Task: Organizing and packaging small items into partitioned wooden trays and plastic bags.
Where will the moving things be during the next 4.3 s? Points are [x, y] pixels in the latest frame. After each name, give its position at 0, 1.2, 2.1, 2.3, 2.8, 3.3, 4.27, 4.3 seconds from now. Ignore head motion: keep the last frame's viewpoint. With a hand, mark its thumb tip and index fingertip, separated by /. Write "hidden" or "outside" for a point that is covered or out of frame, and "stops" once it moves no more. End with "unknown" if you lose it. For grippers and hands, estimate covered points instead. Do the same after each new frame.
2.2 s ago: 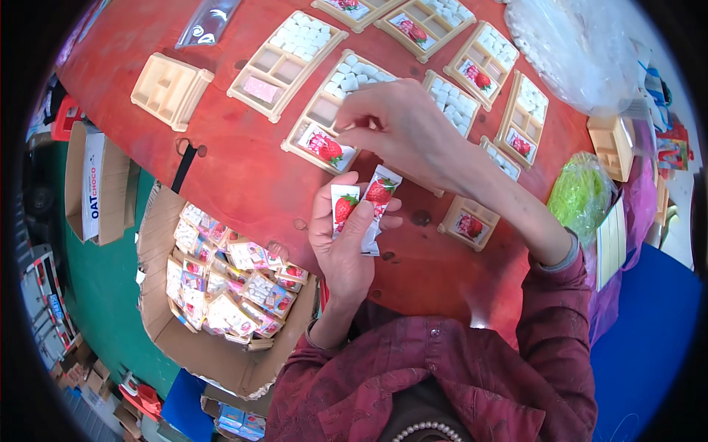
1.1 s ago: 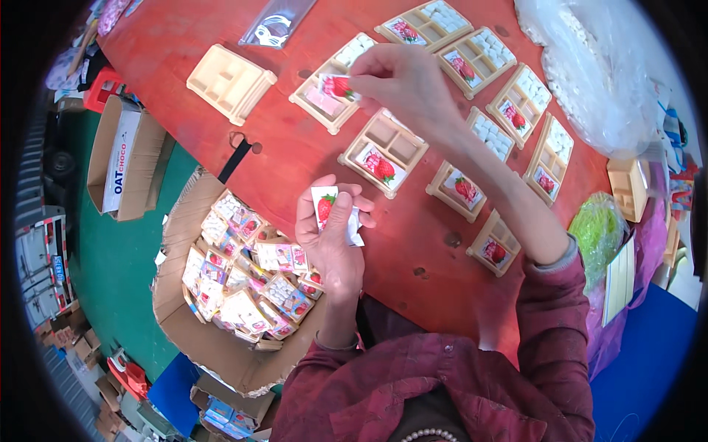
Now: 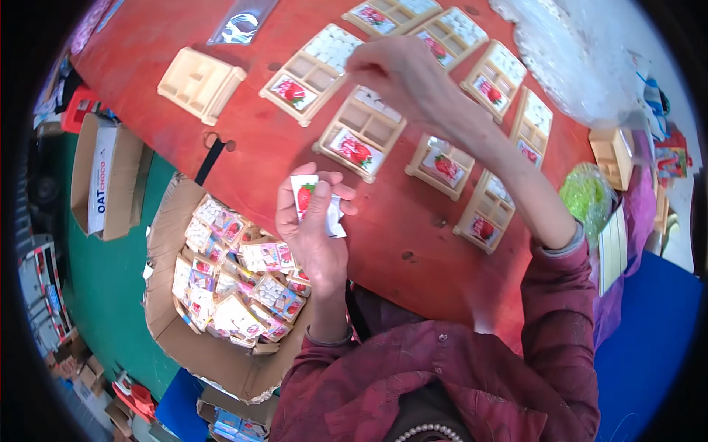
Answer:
bunch of strawberry sachets: [314, 202] [318, 192] [579, 318] [581, 320] hidden hidden hidden hidden
pink plastic bag: [628, 227] [628, 227] [607, 333] [594, 319] [585, 305] [598, 314] [586, 310] [586, 310]
left hand: [319, 183]/[313, 166] [324, 173]/[317, 156] [590, 320]/[586, 312] [588, 323]/[587, 320] [580, 307]/[591, 305] [578, 325]/[589, 322] [487, 239]/[514, 191] [485, 233]/[509, 184]
right hand: [363, 73]/[360, 68] [469, 188]/[465, 176] [566, 340]/[569, 337] [575, 338]/[580, 335] [586, 325]/[599, 320] [588, 338]/[593, 334] [522, 294]/[529, 286] [522, 293]/[529, 286]

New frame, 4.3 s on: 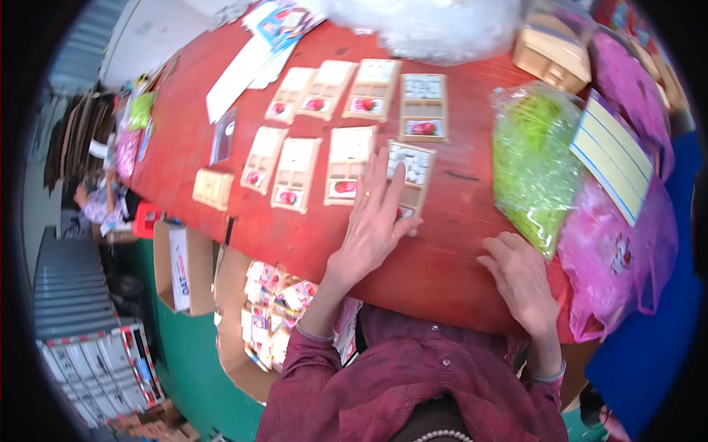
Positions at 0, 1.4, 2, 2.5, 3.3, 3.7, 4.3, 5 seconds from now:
thin stack of clear lids: [223, 137] [256, 135] [470, 227] [465, 217] [465, 214] [456, 214] [398, 199] [406, 201]
left hand: [413, 217]/[398, 164] [262, 175]/[240, 147] [430, 217]/[459, 209] [430, 209]/[460, 196] [431, 218]/[453, 201] [435, 231]/[456, 202] [362, 203]/[409, 182] [362, 220]/[415, 214]
right hand: [488, 261]/[492, 251] [479, 250]/[487, 221] [495, 219]/[481, 210] [461, 248]/[465, 232] [450, 241]/[443, 245] [447, 236]/[442, 246] [476, 117]/[479, 126] [394, 221]/[398, 230]

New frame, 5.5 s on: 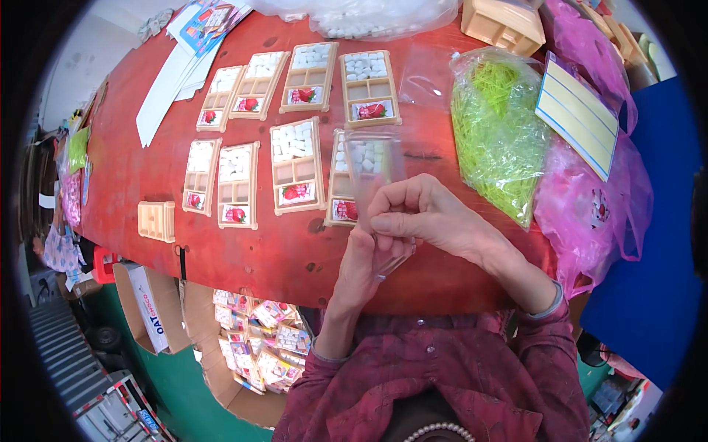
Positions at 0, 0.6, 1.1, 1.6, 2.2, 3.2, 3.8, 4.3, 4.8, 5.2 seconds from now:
thin stack of clear lids: [376, 204] [376, 207] [319, 212] [348, 210] [347, 199] [331, 208] [347, 210] [358, 212] [349, 217] [321, 215]
clear plastic lid: [426, 76] [426, 76] [426, 76] [426, 74] [372, 161] [402, 189] [419, 72] [408, 86] stops
clear plastic lid: hidden hidden [458, 221] [405, 172] stops
left hand: [345, 232]/[393, 238] [336, 209]/[392, 223] [292, 234]/[324, 188] [326, 231]/[349, 191] [348, 217]/[360, 158] [377, 220]/[359, 178] [293, 221]/[363, 172] [298, 235]/[377, 222] [307, 237]/[375, 205] [290, 216]/[337, 179]
right hand: [372, 222]/[375, 236] [382, 215]/[385, 231] [468, 217]/[469, 227] [426, 105]/[427, 104] [429, 204]/[417, 196] [417, 206]/[418, 214] [413, 70]/[423, 75] [339, 231]/[342, 236] [337, 230]/[343, 240] [374, 147]/[378, 162]

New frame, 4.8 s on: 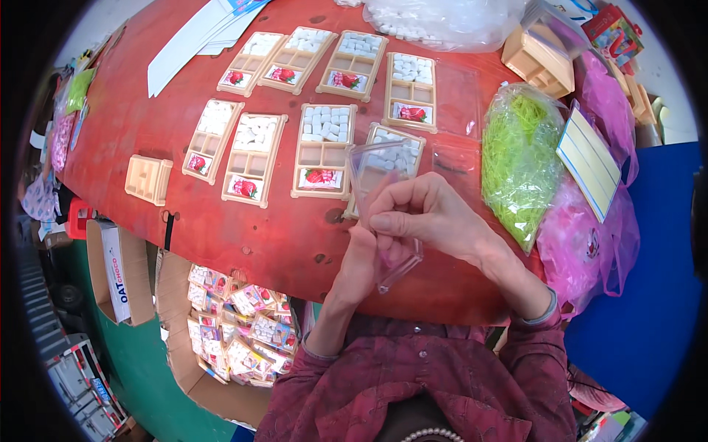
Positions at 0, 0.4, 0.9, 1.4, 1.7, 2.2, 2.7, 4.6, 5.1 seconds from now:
thin stack of clear lids: [384, 212] [351, 205] [330, 208] [317, 201] [304, 187] [320, 190] [268, 191] [279, 190] [290, 193]
clear plastic lid: hidden [449, 134] [350, 10] hidden hidden hidden hidden hidden hidden
clear plastic lid: hidden hidden hidden hidden hidden hidden [310, 190] [298, 3] [303, 21]
left hand: [341, 225]/[401, 206] [322, 199]/[371, 173] [298, 208]/[350, 180] [265, 222]/[334, 178] [258, 227]/[318, 180] [265, 208]/[336, 173] [269, 204]/[302, 167] [271, 201]/[307, 173] [289, 199]/[325, 169]
right hand: [372, 223]/[374, 235] [436, 148]/[436, 163] [361, 15]/[371, 16] [297, 51]/[320, 51] [308, 252]/[328, 229] [327, 236]/[339, 236] [312, 220]/[326, 224] [306, 9]/[308, 7] [294, 61]/[297, 55]

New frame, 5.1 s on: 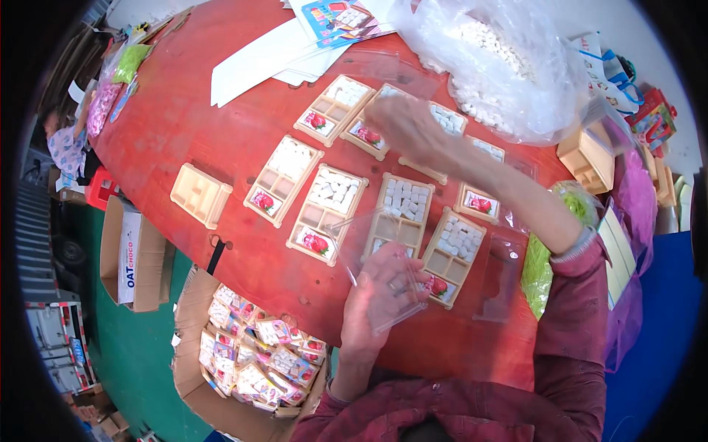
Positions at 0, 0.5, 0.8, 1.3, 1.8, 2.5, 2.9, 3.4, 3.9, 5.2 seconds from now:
thin stack of clear lids: [379, 269] [402, 288] [441, 287] [488, 308] [491, 320] [497, 331] [446, 331] [448, 343] stops
clear plastic lid: hidden hidden hidden hidden hidden hidden [553, 356] [526, 346] [524, 335] [520, 345]
thick stack of clear lids: [606, 127] [606, 127] [606, 127] [606, 127] [606, 127] [606, 127] [606, 127] [606, 127] [606, 127] [618, 149]
left hand: [375, 272]/[406, 245] [409, 300]/[393, 264] [457, 328]/[441, 276] [489, 343]/[487, 298] [491, 353]/[496, 310] [482, 315]/[499, 307] [434, 320]/[441, 305] [428, 331]/[447, 317] [431, 349]/[443, 342] [452, 313]/[466, 300]
right hand: [391, 121]/[396, 116] [386, 323]/[402, 302] [430, 309]/[433, 302] [481, 299]/[480, 309] [482, 307]/[477, 314] [498, 317]/[493, 324] [555, 367]/[559, 368] [510, 377]/[514, 372] [500, 379]/[511, 361] [626, 141]/[630, 121]

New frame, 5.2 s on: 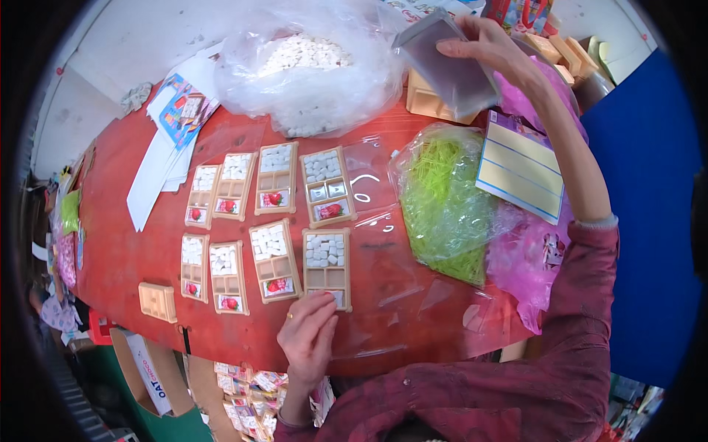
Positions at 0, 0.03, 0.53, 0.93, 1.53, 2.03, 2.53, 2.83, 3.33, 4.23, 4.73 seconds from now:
thick stack of clear lids: [447, 66] [441, 74] [363, 259] [348, 281] [352, 291] [355, 289] [359, 289] [361, 290] [361, 291] [354, 261] [391, 102]
small batch of clear lids: hidden hidden hidden hidden hidden hidden hidden hidden [391, 283] [435, 266] [511, 202]
left hand: [332, 317]/[331, 303] [332, 316]/[331, 300] [330, 265]/[339, 232] [333, 271]/[337, 240] [365, 290]/[336, 249] [369, 287]/[334, 248] [387, 296]/[330, 240] [390, 299]/[339, 241] [382, 290]/[344, 243] [327, 244]/[347, 225] [346, 63]/[386, 66]
right hand: [446, 53]/[445, 29] [440, 58]/[440, 37] [350, 210]/[351, 230] [352, 281]/[365, 274] [377, 296]/[378, 300] [383, 291]/[376, 288] [385, 271]/[382, 275] [385, 270]/[384, 275] [398, 250]/[394, 258] [423, 315]/[399, 289] [508, 245]/[510, 224]

